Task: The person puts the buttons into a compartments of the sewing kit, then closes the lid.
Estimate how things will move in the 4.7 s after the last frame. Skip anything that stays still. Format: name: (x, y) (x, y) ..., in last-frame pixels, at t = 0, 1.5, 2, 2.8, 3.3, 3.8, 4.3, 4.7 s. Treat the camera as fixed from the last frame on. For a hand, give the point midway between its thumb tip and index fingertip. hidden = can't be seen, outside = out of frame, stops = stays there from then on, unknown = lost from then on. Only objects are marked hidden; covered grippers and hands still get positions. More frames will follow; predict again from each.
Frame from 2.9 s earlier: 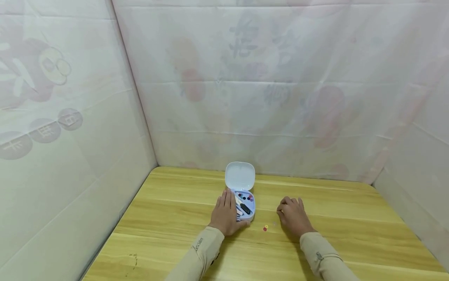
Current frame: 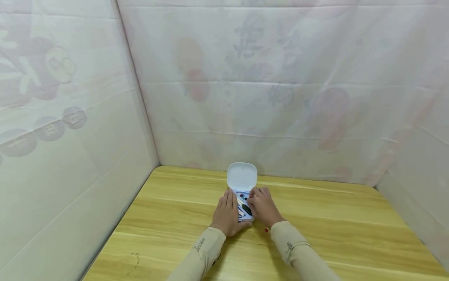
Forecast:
right hand: (256, 206) (275, 210) (283, 228) (288, 224) (291, 219) (291, 217) (288, 215) (271, 206)

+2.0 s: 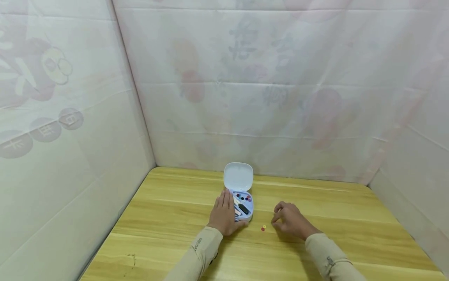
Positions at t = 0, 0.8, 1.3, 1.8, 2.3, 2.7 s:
right hand: (279, 226) (284, 222) (287, 218) (287, 216) (284, 214) (267, 205)

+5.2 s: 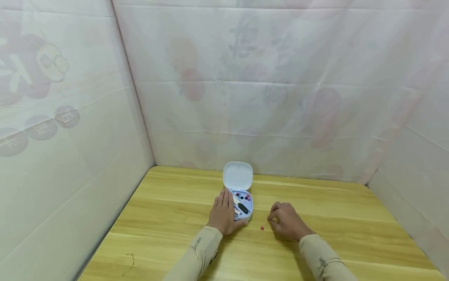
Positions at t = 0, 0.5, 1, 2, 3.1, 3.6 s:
yellow button: (268, 220) hidden hidden hidden hidden (246, 198)
right hand: (276, 223) (282, 219) (283, 216) (256, 207) (255, 204) (262, 208)

